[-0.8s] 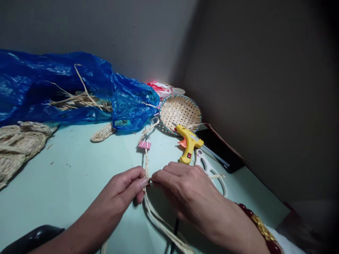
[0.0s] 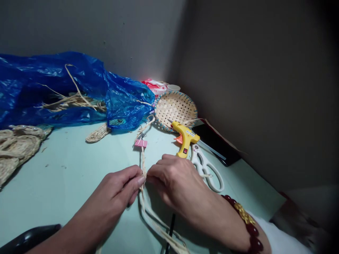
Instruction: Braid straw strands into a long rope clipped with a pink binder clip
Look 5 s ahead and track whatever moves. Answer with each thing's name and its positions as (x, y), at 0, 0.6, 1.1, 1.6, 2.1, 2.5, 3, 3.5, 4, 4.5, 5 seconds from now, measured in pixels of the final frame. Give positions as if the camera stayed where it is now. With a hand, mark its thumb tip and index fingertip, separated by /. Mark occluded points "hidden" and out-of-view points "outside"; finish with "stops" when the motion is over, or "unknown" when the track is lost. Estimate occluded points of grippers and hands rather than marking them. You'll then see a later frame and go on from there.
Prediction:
left hand: (148, 175)/(134, 194) (150, 177)/(143, 185) (141, 179)/(134, 198) (139, 183)/(139, 193) (143, 187)/(144, 202) (131, 210)/(147, 186) (150, 174)/(150, 175) (152, 179)/(147, 186) (148, 180)/(138, 193) (151, 182)/(143, 197) (150, 179)/(142, 192)
right hand: (154, 181)/(157, 191) (150, 183)/(152, 195) (143, 179)/(143, 188) (145, 176)/(145, 185) (147, 179)/(142, 187) (146, 181)/(145, 189) (146, 180)/(150, 186) (148, 177)/(147, 186) (154, 178)/(153, 188) (164, 191)/(156, 199) (141, 222)/(136, 220)

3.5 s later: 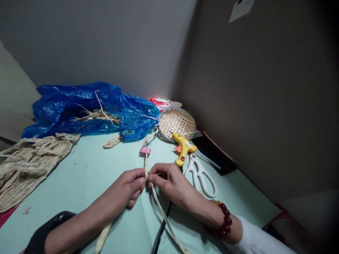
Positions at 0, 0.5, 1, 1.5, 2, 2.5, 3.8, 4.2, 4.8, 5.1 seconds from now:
left hand: (152, 177)/(148, 183) (149, 179)/(140, 188) (151, 180)/(144, 191) (150, 176)/(143, 187) (149, 176)/(148, 188) (152, 176)/(144, 188) (149, 176)/(145, 188) (150, 174)/(144, 188) (147, 187)/(143, 192) (142, 178)/(136, 197)
right hand: (149, 176)/(148, 184) (154, 178)/(153, 186) (161, 189)/(154, 195) (141, 207)/(137, 208) (162, 175)/(160, 181) (155, 184)/(159, 193) (151, 175)/(151, 178) (150, 175)/(148, 181) (145, 178)/(146, 185) (145, 176)/(145, 184)

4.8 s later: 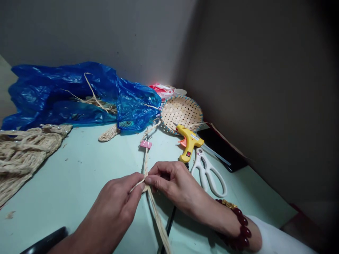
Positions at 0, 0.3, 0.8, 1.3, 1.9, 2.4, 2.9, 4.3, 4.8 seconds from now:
braided straw rope with pink clip: (146, 171) (144, 170) (142, 170) (144, 172) (146, 171) (150, 169) (151, 166) (146, 168) (147, 168)
left hand: (149, 189)/(145, 195) (144, 179)/(137, 201) (134, 196)/(144, 202) (139, 173)/(143, 186) (152, 180)/(147, 190) (142, 169)/(139, 175) (139, 167)/(138, 167) (148, 168)/(142, 169) (155, 175)/(146, 175)
right hand: (147, 178)/(148, 185) (147, 177)/(147, 186) (144, 179)/(141, 185) (144, 180)/(146, 179) (150, 179)/(148, 186) (151, 175)/(151, 175) (151, 170)/(153, 173) (145, 173)/(143, 169) (149, 174)/(146, 179)

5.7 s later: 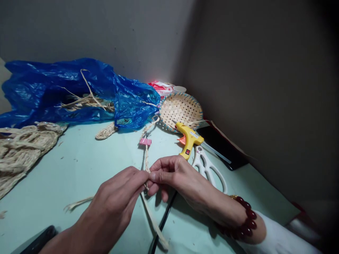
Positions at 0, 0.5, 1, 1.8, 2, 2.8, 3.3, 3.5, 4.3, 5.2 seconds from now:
braided straw rope with pink clip: (147, 167) (145, 166) (143, 167) (144, 170) (144, 169) (146, 167) (147, 166) (146, 167) (147, 172) (135, 182)
left hand: (144, 187)/(153, 193) (146, 174)/(141, 170) (148, 178)/(140, 187) (143, 174)/(140, 183) (143, 177)/(139, 189) (147, 201)/(154, 187) (153, 173)/(149, 184) (151, 175)/(146, 186) (149, 182)/(140, 198) (144, 187)/(134, 195)
right hand: (149, 174)/(149, 181) (146, 175)/(149, 181) (145, 175)/(146, 184) (147, 178)/(147, 185) (146, 177)/(146, 183) (146, 172)/(147, 175) (154, 175)/(146, 181) (157, 179)/(150, 186) (158, 197)/(151, 205) (158, 188)/(153, 180)

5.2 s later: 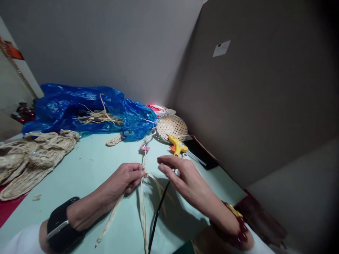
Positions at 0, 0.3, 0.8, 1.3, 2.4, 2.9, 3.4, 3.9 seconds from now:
left hand: (150, 172)/(143, 178) (147, 173)/(142, 181) (146, 172)/(140, 189) (139, 186)/(145, 188) (152, 170)/(149, 177) (148, 173)/(142, 184) (149, 173)/(146, 181) (147, 171)/(146, 175)
right hand: (160, 167)/(156, 166) (144, 171)/(145, 180) (149, 171)/(144, 177) (150, 172)/(151, 184) (152, 174)/(147, 184) (151, 176)/(149, 184) (153, 193)/(145, 191) (163, 198)/(157, 199)

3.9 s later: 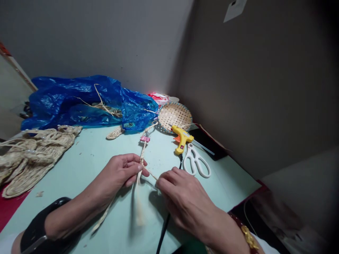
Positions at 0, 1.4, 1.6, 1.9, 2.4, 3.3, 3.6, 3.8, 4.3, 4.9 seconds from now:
left hand: (148, 165)/(148, 168) (140, 171)/(139, 180) (139, 174)/(141, 185) (143, 183)/(149, 185) (141, 165)/(143, 169) (146, 174)/(140, 182) (147, 176)/(140, 184) (147, 172)/(140, 184) (146, 175)/(143, 185) (143, 188)/(143, 203)
right hand: (167, 192)/(161, 193) (145, 171)/(145, 184) (147, 171)/(152, 184) (147, 170)/(159, 180) (146, 168)/(147, 181) (153, 176)/(147, 182) (147, 191)/(142, 195) (142, 202)/(137, 202) (140, 174)/(145, 187) (141, 177)/(141, 190)

